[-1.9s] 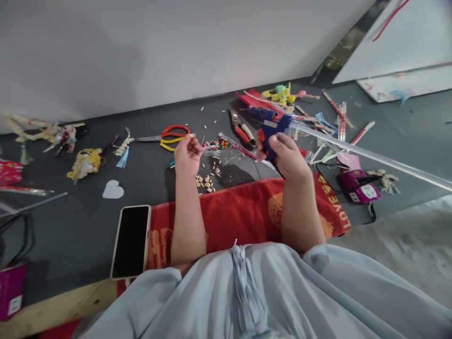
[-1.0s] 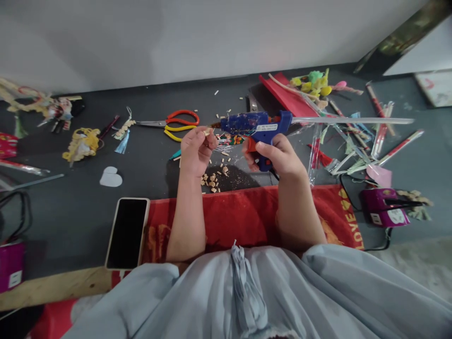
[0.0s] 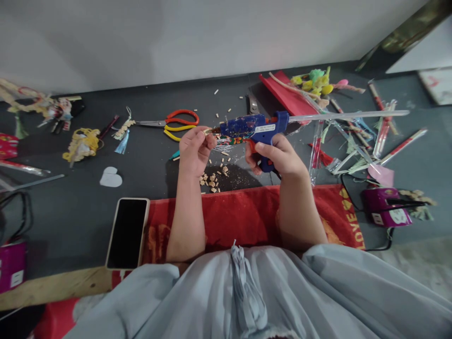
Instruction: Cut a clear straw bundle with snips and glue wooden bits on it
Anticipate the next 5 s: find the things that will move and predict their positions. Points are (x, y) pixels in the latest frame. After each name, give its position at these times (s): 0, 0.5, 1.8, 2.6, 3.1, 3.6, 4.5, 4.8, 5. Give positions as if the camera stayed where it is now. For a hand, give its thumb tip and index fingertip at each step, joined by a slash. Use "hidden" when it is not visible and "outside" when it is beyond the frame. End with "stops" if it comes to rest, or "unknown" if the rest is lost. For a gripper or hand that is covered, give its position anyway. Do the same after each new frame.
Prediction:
blue hot glue gun: (257, 130) (258, 130) (258, 129) (261, 128) (260, 129) (262, 128) (293, 154) (300, 161) (295, 162)
small wooden craft piece: (207, 132) (207, 132) (208, 132) (209, 131) (209, 132) (209, 132) (199, 122) stops
left hand: (204, 125)/(207, 130) (204, 125)/(207, 130) (204, 125)/(207, 130) (205, 127)/(208, 132) (206, 128)/(208, 131) (207, 129)/(209, 132) (195, 120)/(199, 125) (193, 118)/(198, 124) (191, 118)/(198, 123)
right hand: (254, 145)/(252, 157) (255, 146)/(253, 155) (256, 146)/(252, 156) (257, 145)/(253, 154) (257, 146)/(252, 155) (258, 145)/(254, 155) (298, 169)/(292, 155) (309, 176)/(310, 160) (309, 177)/(309, 161)

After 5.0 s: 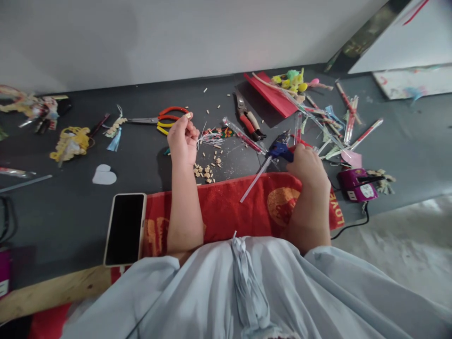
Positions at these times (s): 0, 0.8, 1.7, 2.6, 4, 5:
small wooden craft piece: (189, 115) (188, 115) (197, 119) (211, 128) (212, 129) (215, 133)
left hand: (185, 111)/(191, 116) (182, 115)/(188, 117) (192, 116)/(197, 120) (210, 125)/(209, 131) (211, 123)/(208, 134) (215, 126)/(210, 136)
right hand: (294, 164)/(293, 150) (207, 154)/(208, 154) (208, 136)/(211, 138) (214, 127)/(214, 130) (212, 130)/(213, 130) (214, 138)/(224, 127)

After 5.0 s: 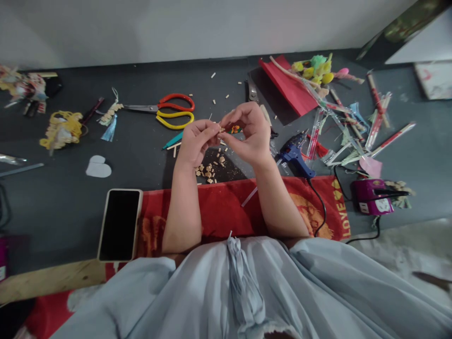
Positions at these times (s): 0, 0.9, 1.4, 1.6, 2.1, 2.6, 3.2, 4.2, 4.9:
small wooden craft piece: (220, 130) (220, 130) (223, 124) (224, 122) (223, 121) (225, 123) (225, 122) (217, 123) (215, 121)
tiny wooden bit: (222, 130) (221, 130) (225, 124) (226, 122) (225, 121) (227, 123) hidden hidden hidden
left hand: (220, 121)/(213, 133) (222, 122)/(216, 134) (222, 123)/(220, 121) (225, 125)/(222, 121) (225, 122)/(222, 124) (226, 124)/(223, 128) (223, 118)/(221, 122) (217, 116)/(215, 126) (215, 113)/(213, 125)
right hand: (218, 137)/(230, 124) (219, 136)/(232, 122) (223, 131)/(239, 118) (224, 128)/(240, 115) (225, 123)/(238, 115) (225, 124)/(239, 116) (223, 124)/(229, 118) unknown

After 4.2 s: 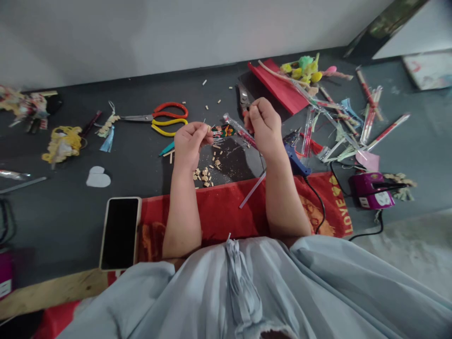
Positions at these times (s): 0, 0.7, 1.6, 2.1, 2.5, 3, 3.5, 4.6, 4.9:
left hand: (208, 122)/(207, 131) (206, 119)/(205, 131) (201, 117)/(203, 129) (215, 125)/(209, 130) (218, 128)/(212, 129) (216, 126)/(212, 129) stops

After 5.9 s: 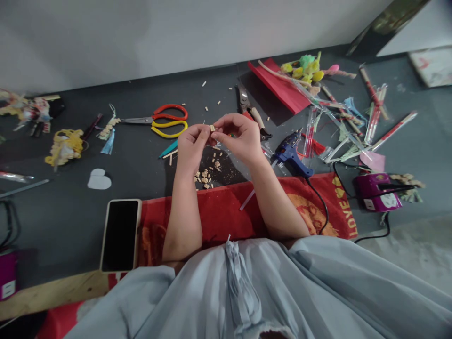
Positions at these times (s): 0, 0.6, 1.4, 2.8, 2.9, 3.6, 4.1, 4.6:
small wooden craft piece: (212, 128) (214, 129) (219, 130) (221, 130) (222, 129) (219, 131) stops
left hand: (209, 128)/(213, 132) (214, 131)/(215, 133) (220, 133)/(218, 136) (222, 131)/(219, 131) (222, 132)/(220, 130) (222, 133)/(217, 135) stops
right hand: (210, 134)/(212, 128) (213, 133)/(213, 128) (219, 134)/(216, 129) (222, 131)/(217, 128) (222, 131)/(217, 126) (221, 132)/(219, 124) stops

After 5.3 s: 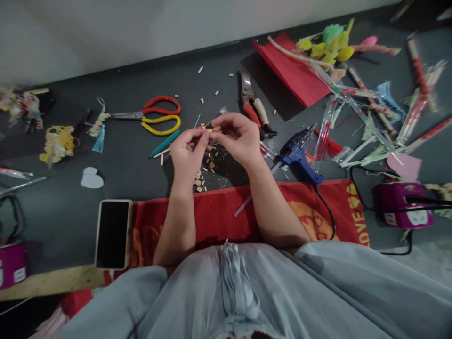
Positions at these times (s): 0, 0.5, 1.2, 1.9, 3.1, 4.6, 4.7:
small wooden craft piece: (210, 132) (210, 131) (210, 133) (212, 134) (213, 135) (214, 140) (213, 141)
left hand: (209, 133)/(209, 132) (209, 132)/(208, 134) (210, 134)/(209, 133) (213, 137)/(211, 135) (212, 139)/(211, 133) (216, 140)/(212, 142) (217, 141)/(211, 143)
right hand: (208, 136)/(209, 125) (208, 135)/(209, 130) (207, 141)/(210, 132) (207, 141)/(212, 132) (212, 138)/(214, 136) (212, 144)/(211, 137) (213, 146)/(212, 139)

